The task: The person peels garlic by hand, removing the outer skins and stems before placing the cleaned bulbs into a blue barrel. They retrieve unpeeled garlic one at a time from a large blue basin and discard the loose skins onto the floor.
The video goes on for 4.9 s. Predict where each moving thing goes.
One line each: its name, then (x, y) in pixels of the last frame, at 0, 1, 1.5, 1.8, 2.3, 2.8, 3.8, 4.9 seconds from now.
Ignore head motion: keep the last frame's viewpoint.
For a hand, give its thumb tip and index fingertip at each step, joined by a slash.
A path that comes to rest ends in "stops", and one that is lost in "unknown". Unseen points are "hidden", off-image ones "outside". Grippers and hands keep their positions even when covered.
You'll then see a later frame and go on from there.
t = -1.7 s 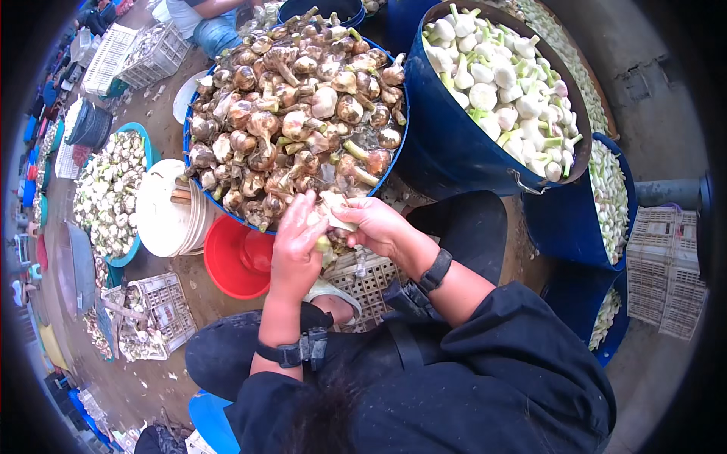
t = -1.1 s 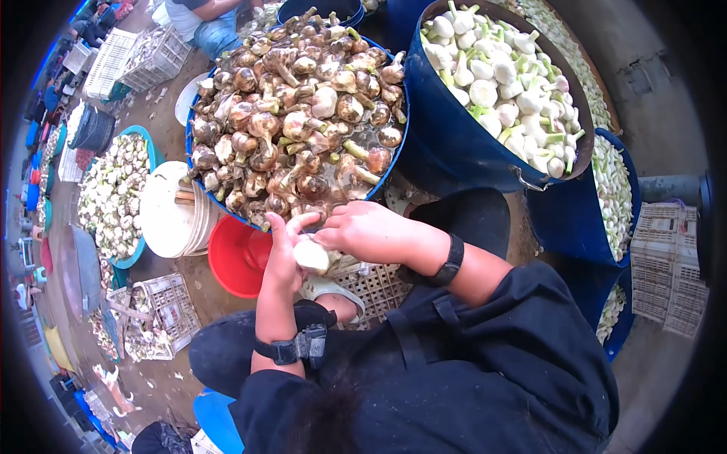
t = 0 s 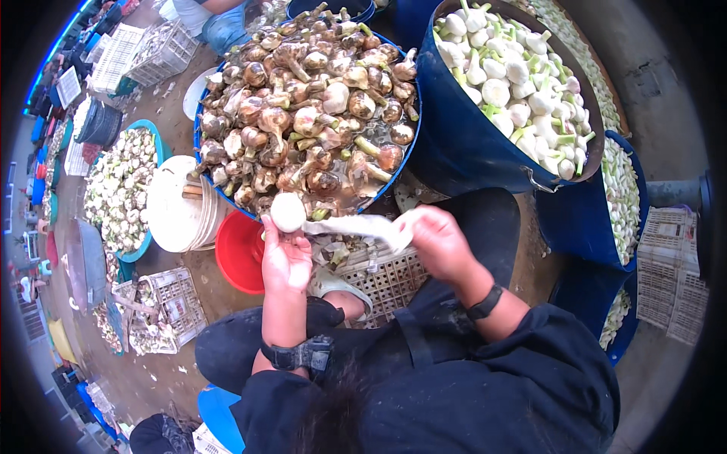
garlic bulb: (287, 212) (305, 237) (299, 235) (405, 157) hidden hidden hidden hidden
garlic bulb: (360, 169) (360, 169) (360, 169) (360, 169) (331, 178) (319, 228) (296, 223) (507, 48)
left hand: (264, 216)/(278, 208) (280, 222)/(292, 224) (280, 216)/(298, 218) (281, 212)/(299, 216) (302, 201)/(313, 199) (304, 209)/(319, 207) (271, 215)/(277, 217) (358, 250)/(343, 239)
right hand: (409, 224)/(395, 221) (328, 248)/(334, 234) (358, 202)/(354, 227) (418, 133)/(381, 138) (343, 180)/(354, 188) (330, 225)/(328, 245) (382, 265)/(378, 258) (379, 138)/(355, 135)

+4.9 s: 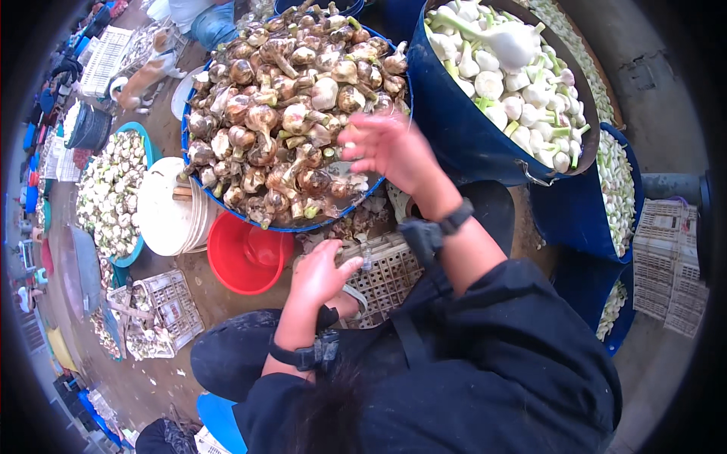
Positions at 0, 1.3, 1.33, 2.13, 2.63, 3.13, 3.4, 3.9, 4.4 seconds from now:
garlic bulb: hidden (314, 240) (315, 241) (305, 221) (316, 226) (309, 219) (303, 221) stops
left hand: (355, 247)/(340, 237) (298, 212)/(318, 214) (308, 216)/(320, 217) (276, 218)/(282, 209) (306, 219)/(301, 223) (304, 220)/(293, 227) (286, 219)/(285, 230) (290, 224)/(286, 240) (282, 222)/(283, 233)
right hand: (377, 134)/(352, 130) (327, 233)/(332, 229) (328, 233)/(334, 229) (351, 235)/(343, 238) (329, 232)/(317, 209) (333, 227)/(345, 230) (345, 227)/(351, 228) (322, 227)/(333, 232) (322, 222)/(328, 217)

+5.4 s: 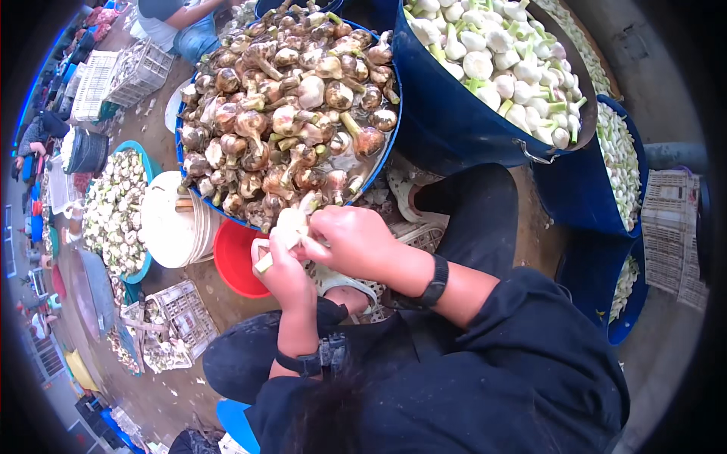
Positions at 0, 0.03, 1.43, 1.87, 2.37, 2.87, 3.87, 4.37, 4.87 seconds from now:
garlic bulb: (291, 226) (292, 224) (301, 225) (304, 228) (304, 227) (312, 237) hidden hidden hidden
garlic bulb: hidden hidden hidden hidden hidden hidden (307, 216) (316, 229) (320, 226)
left hand: (270, 229)/(279, 237) (272, 229)/(280, 238) (283, 226)/(289, 239) (278, 229)/(285, 238) (281, 230)/(287, 241) (287, 227)/(289, 240) (328, 214)/(299, 191) (330, 232)/(312, 204) (330, 239)/(309, 198)
right hand: (311, 239)/(322, 231) (313, 237)/(324, 230) (325, 233)/(334, 228) (331, 229)/(342, 227) (329, 230)/(337, 224) (350, 192)/(338, 208) (330, 217)/(323, 202) (334, 224)/(337, 217) (370, 199)/(366, 200)

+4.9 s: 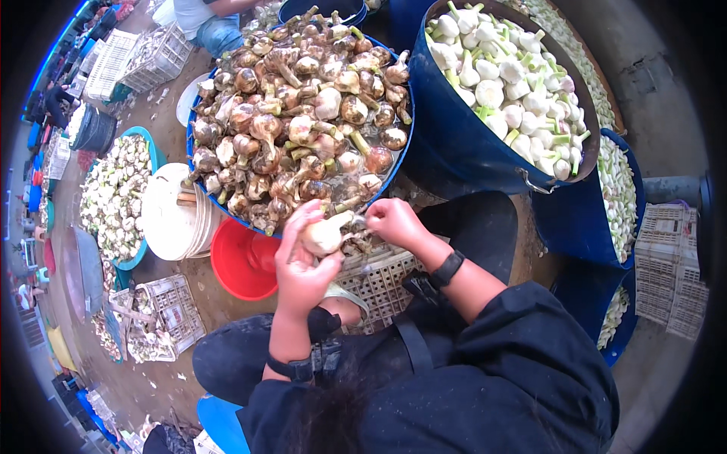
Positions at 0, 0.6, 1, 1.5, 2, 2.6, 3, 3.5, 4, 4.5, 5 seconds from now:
garlic bulb: (323, 236) (312, 246) (317, 234) (324, 236) hidden hidden hidden hidden hidden hidden hidden
garlic bulb: (369, 184) (369, 184) (369, 184) (369, 184) (361, 184) (289, 233) (293, 237) (316, 241) (324, 241) (341, 235) (287, 240)
left hand: (331, 250)/(315, 209) (306, 227)/(309, 213) (330, 234)/(314, 208) (328, 240)/(326, 223) (234, 252)/(256, 257) (296, 218)/(297, 218) (316, 226)/(302, 213) (335, 231)/(325, 218) (329, 232)/(323, 218) (337, 252)/(330, 224) (275, 232)/(291, 221)
right hand: (371, 214)/(368, 215) (330, 248)/(334, 249) (329, 233)/(326, 222) (342, 210)/(336, 217) (348, 204)/(350, 195) (315, 230)/(306, 189) (329, 240)/(321, 234) (341, 242)/(348, 244) (338, 241)/(338, 251) (355, 218)/(344, 223) (390, 233)/(377, 241)

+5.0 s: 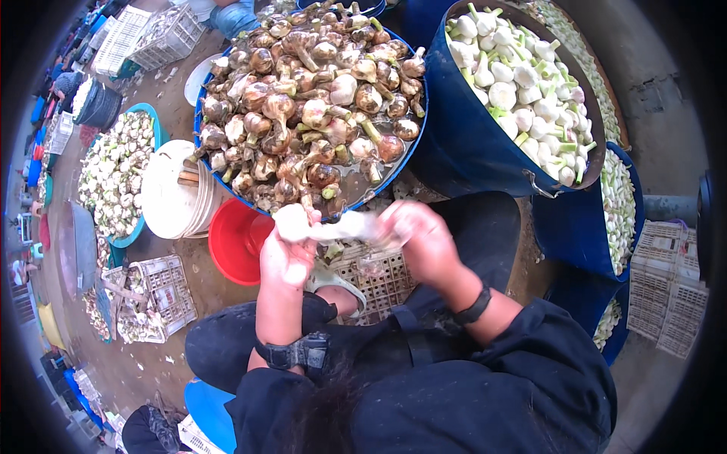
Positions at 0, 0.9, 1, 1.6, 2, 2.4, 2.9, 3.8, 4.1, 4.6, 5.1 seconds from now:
garlic bulb: (362, 149) (364, 148) (364, 147) (316, 223) (333, 234) (313, 208) (269, 230) hidden hidden hidden hidden
reddish garlic bulb: (390, 148) (390, 148) (390, 148) (390, 148) (390, 148) (390, 148) (390, 148) (349, 175) (309, 221) (332, 232) (307, 208)
left hand: (279, 214)/(297, 204) (263, 202)/(246, 196) (284, 199)/(269, 191) (337, 209)/(337, 210) (344, 224)/(339, 203) (298, 210)/(303, 196) (247, 215)/(257, 211) (342, 205)/(305, 182) (305, 203)/(304, 193) (328, 227)/(328, 199) (284, 207)/(290, 196)
right hand: (402, 219)/(387, 227) (361, 158)/(374, 150) (366, 152)/(371, 157) (345, 238)/(356, 236) (354, 219)/(350, 223) (365, 214)/(354, 216) (457, 182)/(453, 201) (344, 152)/(352, 137) (336, 219)/(340, 215) (345, 222)/(342, 229) (389, 217)/(369, 211)

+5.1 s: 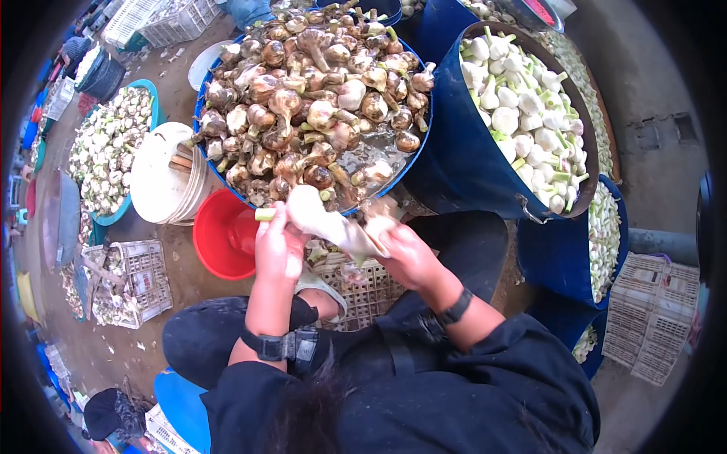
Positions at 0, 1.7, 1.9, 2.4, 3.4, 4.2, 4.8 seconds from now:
garlic bulb: (376, 173) (302, 211) (315, 222) (326, 227) (357, 230) hidden hidden
left hand: (281, 204)/(288, 193) (300, 191)/(304, 187) (315, 201)/(315, 200) (338, 236)/(331, 209) (319, 208)/(321, 187) (310, 194)/(332, 193) (322, 210)/(326, 195)
right hand: (387, 226)/(368, 218) (332, 216)/(333, 208) (331, 243)/(339, 240) (345, 217)/(337, 221) (380, 188)/(342, 204) (350, 235)/(345, 215) (340, 216)/(331, 230)

